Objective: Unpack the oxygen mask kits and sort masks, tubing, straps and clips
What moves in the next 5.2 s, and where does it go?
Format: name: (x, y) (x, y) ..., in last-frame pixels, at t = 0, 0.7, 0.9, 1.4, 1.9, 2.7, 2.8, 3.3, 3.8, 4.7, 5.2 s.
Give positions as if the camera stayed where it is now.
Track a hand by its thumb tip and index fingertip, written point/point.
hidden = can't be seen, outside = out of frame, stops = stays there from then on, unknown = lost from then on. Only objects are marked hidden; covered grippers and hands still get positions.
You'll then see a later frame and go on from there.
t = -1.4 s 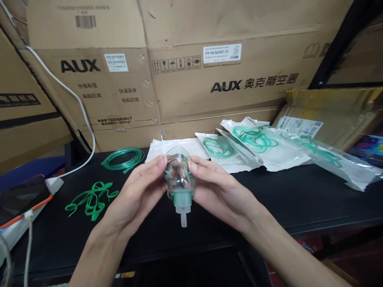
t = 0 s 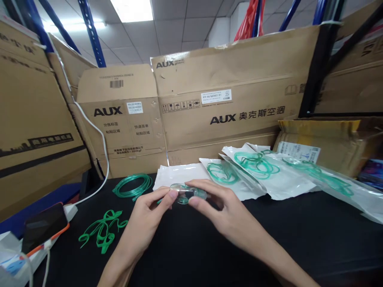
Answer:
clear oxygen mask: (187, 194) (185, 207) (186, 202) (183, 207) (184, 204) (189, 208) (189, 208) (241, 157) (183, 226) (198, 226) (199, 196)
green elastic strap: (109, 227) (109, 227) (109, 227) (114, 222) (123, 157) (188, 203) (190, 204) (251, 157) (186, 222) (181, 223) (183, 212)
green elastic strap: (99, 234) (99, 234) (99, 234) (105, 241) (131, 215) (167, 217) (169, 218) (170, 216) (111, 232) (114, 234) (114, 234)
left hand: (178, 191)/(183, 199) (183, 193)/(191, 203) (162, 205)/(167, 203) (120, 212)/(120, 215) (124, 150)/(123, 140) (170, 202)/(173, 194) (171, 209)/(173, 199) (158, 218)/(162, 222) (109, 222)/(109, 217) (180, 254)/(180, 263) (185, 202)/(188, 200)
right hand: (188, 197)/(182, 184) (183, 199)/(174, 188) (183, 196)/(178, 190) (181, 201)/(174, 196) (183, 198)/(176, 194) (185, 199)/(178, 197) (188, 196)/(180, 196) (250, 151)/(252, 155) (180, 215)/(179, 222) (198, 231)/(192, 218) (200, 194)/(196, 186)

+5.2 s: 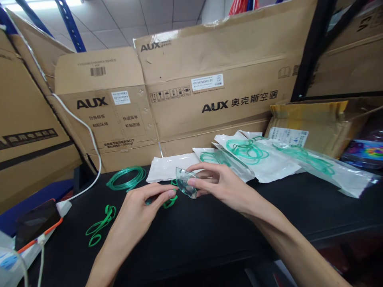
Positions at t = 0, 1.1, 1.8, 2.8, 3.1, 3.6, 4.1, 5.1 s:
clear oxygen mask: (186, 183) (181, 184) (182, 188) (182, 186) (181, 183) (183, 187) (184, 190) (187, 202)
green elastic strap: (171, 199) (170, 200) (175, 208) (171, 205) (171, 205) (185, 190) (181, 199) (176, 206)
left hand: (174, 190)/(178, 188) (176, 193)/(180, 195) (178, 185)/(179, 200) (177, 186)/(180, 197) (179, 185)/(182, 195) (180, 186)/(173, 208) (182, 190)/(167, 214) (180, 191)/(180, 207)
right hand: (186, 181)/(184, 174) (180, 182)/(179, 175) (181, 187)/(182, 189) (177, 188)/(179, 191) (184, 185)/(180, 191) (185, 185)/(183, 189) (190, 183)/(190, 189) (177, 193)/(182, 198)

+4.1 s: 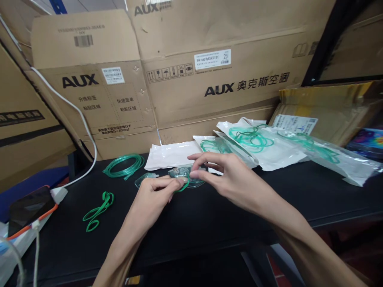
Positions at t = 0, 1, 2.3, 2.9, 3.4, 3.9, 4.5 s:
clear oxygen mask: (187, 177) (190, 189) (188, 178) (201, 199) (191, 192) (188, 199) (189, 201)
green elastic strap: (183, 186) (178, 193) (175, 194) (185, 208) (176, 212) (173, 220) (168, 224)
left hand: (184, 177)/(168, 201) (182, 178)/(181, 195) (182, 177)/(184, 190) (182, 189)/(182, 178) (171, 200)/(176, 204) (174, 202)/(180, 197) (180, 183)/(173, 201)
right hand: (193, 170)/(193, 175) (179, 179)/(185, 185) (178, 190)/(177, 165) (205, 218)/(194, 201) (191, 211)/(186, 194) (184, 223)/(181, 205) (191, 224)/(180, 206)

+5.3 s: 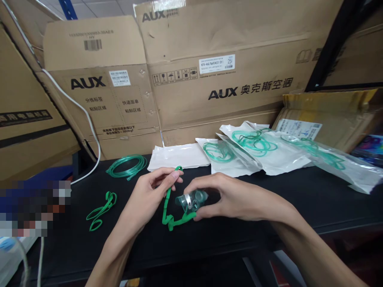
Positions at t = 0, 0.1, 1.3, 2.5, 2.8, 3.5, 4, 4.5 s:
clear oxygen mask: (193, 201) (194, 188) (196, 165) (194, 173) (198, 179) (198, 186) (196, 187) (179, 163)
green elastic strap: (170, 215) (174, 207) (190, 193) (182, 190) (185, 192) (186, 188) (197, 178) (177, 183)
left hand: (181, 172)/(183, 175) (181, 171)/(182, 171) (174, 167)/(179, 174) (177, 168)/(181, 178) (183, 172)/(184, 183) (188, 178)/(188, 195) (188, 180)/(185, 200) (174, 166)/(178, 170)
right hand: (194, 221)/(182, 199) (195, 204)/(184, 186) (195, 183)/(189, 163) (206, 175)/(182, 161) (191, 168)/(185, 170) (201, 164)/(198, 172) (221, 142)/(219, 148) (179, 200)/(175, 203)

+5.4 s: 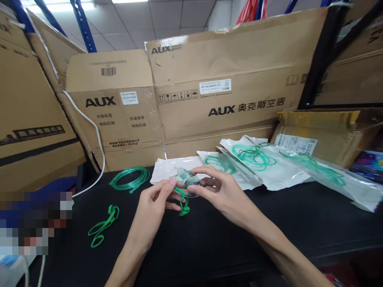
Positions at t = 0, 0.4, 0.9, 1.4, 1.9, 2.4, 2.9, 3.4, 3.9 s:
clear oxygen mask: (189, 181) (191, 175) (191, 186) (190, 189) (204, 177) (214, 170) (212, 174) (210, 176) (207, 178)
green elastic strap: (183, 201) (182, 195) (184, 211) (188, 213) (198, 194) (209, 186) (208, 189) (206, 193) (206, 196)
coiled green tubing: (130, 179) (130, 179) (130, 179) (130, 179) (130, 179) (140, 176) (127, 167) (120, 141) (131, 174)
left hand: (177, 179)/(185, 185) (181, 183)/(186, 189) (184, 190)/(190, 192) (185, 191)/(189, 206) (194, 197)/(200, 206) (149, 175)/(144, 176) (128, 147)/(125, 152) (116, 116)/(113, 122) (134, 164)/(129, 163)
right hand: (188, 186)/(186, 175) (193, 179)/(196, 169) (177, 192)/(182, 182) (179, 185)/(179, 177) (191, 173)/(194, 167) (199, 170)/(199, 164) (196, 174)/(196, 166) (194, 176)/(193, 170) (192, 181)/(191, 174)

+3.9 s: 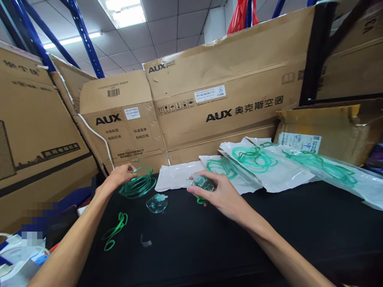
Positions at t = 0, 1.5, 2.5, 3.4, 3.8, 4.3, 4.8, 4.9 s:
clear oxygen mask: (202, 184) (245, 153) (225, 271) (219, 266) (223, 266) (214, 240) (214, 194) (205, 201)
green elastic strap: (201, 201) (244, 179) hidden hidden (223, 235) (211, 208) (221, 216) (214, 226)
coiled green tubing: (138, 183) (182, 192) (188, 240) (190, 243) (183, 251) (187, 249) (193, 237) (191, 239)
left hand: (140, 173)/(135, 172) (167, 183)/(169, 177) (164, 229)/(164, 224) (162, 227)/(168, 216) (166, 214)/(170, 212) (181, 217)/(183, 214) (180, 214)/(179, 212) (179, 214)/(178, 214)
right hand: (187, 187)/(188, 181) (230, 154)/(232, 154) (236, 268)/(211, 262) (218, 247)/(205, 255) (215, 249)/(208, 253) (214, 246)/(197, 234) (197, 206)/(197, 196) (189, 212)/(193, 207)

